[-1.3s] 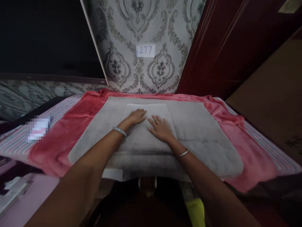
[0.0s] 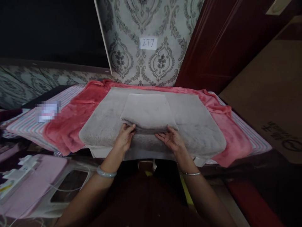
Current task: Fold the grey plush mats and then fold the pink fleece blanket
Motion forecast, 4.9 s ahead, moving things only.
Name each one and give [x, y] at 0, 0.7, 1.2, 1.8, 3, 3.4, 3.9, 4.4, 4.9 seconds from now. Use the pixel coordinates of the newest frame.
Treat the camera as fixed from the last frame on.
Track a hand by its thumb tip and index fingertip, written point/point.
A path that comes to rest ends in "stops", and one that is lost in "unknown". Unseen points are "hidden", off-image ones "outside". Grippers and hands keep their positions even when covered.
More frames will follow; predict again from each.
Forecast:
small grey plush mat: [149, 112] [148, 112] [148, 112] [151, 116] [152, 118] [152, 119] [151, 118] [161, 127] [163, 122]
left hand: [135, 125]/[127, 128] [136, 119]/[136, 119] [137, 119]/[135, 119] [144, 130]/[143, 133] [142, 132]/[140, 134] [142, 132]/[141, 135] [144, 132]/[141, 135] [139, 149]/[140, 151] [130, 132]/[130, 132]
right hand: [165, 126]/[166, 127] [156, 122]/[155, 122] [152, 122]/[154, 121] [160, 134]/[162, 134] [152, 140]/[151, 138] [151, 139]/[151, 138] [156, 130]/[154, 131] [179, 136]/[179, 133] [182, 112]/[183, 107]

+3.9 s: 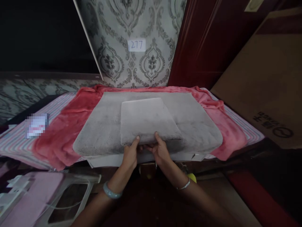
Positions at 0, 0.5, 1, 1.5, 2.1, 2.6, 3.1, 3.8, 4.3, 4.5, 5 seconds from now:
small grey plush mat: [147, 121] [158, 129] [160, 124] [196, 112] [149, 104] [145, 114] stops
left hand: [141, 136]/[139, 139] [138, 155]/[139, 156] [126, 138]/[127, 139] [135, 105]/[125, 86] [129, 104]/[129, 104] [126, 120]/[125, 119] [126, 124]/[125, 123] [125, 125]/[123, 125] [138, 137]/[138, 127] [138, 135]/[143, 127] [131, 133]/[136, 132]
right hand: [153, 133]/[151, 134] [177, 136]/[177, 133] [177, 113]/[178, 107] [193, 77]/[180, 70] [157, 72]/[153, 67] [174, 121]/[173, 116] [169, 123]/[169, 118] [170, 124]/[172, 121] [166, 125]/[167, 124] [167, 125]/[168, 123] [167, 130]/[169, 127]

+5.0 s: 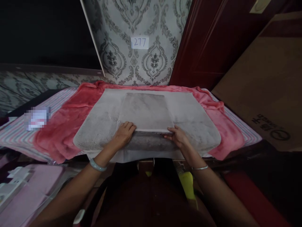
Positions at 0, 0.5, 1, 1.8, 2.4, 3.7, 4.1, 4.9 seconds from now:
left hand: [131, 130]/[136, 128] [131, 133]/[136, 131] [139, 121]/[137, 111] [138, 124]/[139, 115] [137, 101]/[135, 96] [118, 125]/[118, 121] [132, 128]/[131, 129] [141, 128]/[137, 122]
right hand: [166, 128]/[169, 125] [169, 130]/[170, 125] [145, 124]/[146, 113] [141, 115]/[141, 107] [143, 100]/[145, 96] [152, 134]/[150, 123] [156, 136]/[154, 127] [168, 126]/[163, 124]

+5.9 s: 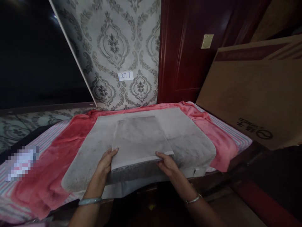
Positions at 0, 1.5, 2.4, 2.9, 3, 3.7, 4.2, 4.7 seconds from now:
small grey plush mat: [139, 140] [140, 142] [139, 142] [138, 144] [138, 143] [142, 145] [140, 149] [140, 147]
left hand: [121, 149]/[120, 147] [116, 147]/[116, 150] [144, 157]/[143, 146] [143, 160]/[142, 147] [143, 160]/[142, 148] [139, 128]/[137, 123] [122, 126]/[119, 124] [122, 127]/[119, 123]
right hand: [155, 152]/[157, 147] [168, 144]/[166, 147] [145, 149]/[140, 140] [133, 135]/[133, 127] [134, 136]/[134, 128] [141, 126]/[140, 121] stops

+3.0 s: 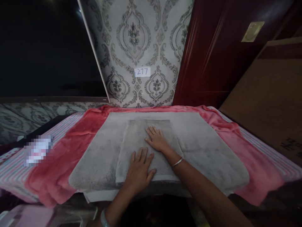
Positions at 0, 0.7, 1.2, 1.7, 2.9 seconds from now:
left hand: [153, 171]/[154, 155] [151, 131]/[149, 125] [133, 126]/[130, 123] [133, 127]/[130, 122] [137, 170]/[137, 164]
right hand: [145, 140]/[145, 130] [153, 129]/[153, 123] [153, 128]/[154, 123] [154, 128]/[155, 123] [193, 186]/[189, 182]

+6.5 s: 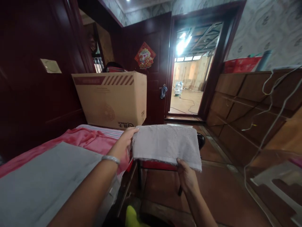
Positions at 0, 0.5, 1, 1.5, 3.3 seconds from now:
small grey plush mat: [166, 145] [172, 142] [172, 141] [172, 140] [179, 149]
left hand: [144, 128]/[139, 130] [147, 130]/[144, 130] [143, 129]/[141, 130] [164, 140]/[162, 125] outside
right hand: [177, 158]/[181, 149] [184, 157]/[188, 152] [166, 153]/[162, 152] [170, 139]/[170, 124] [149, 170]/[139, 158]

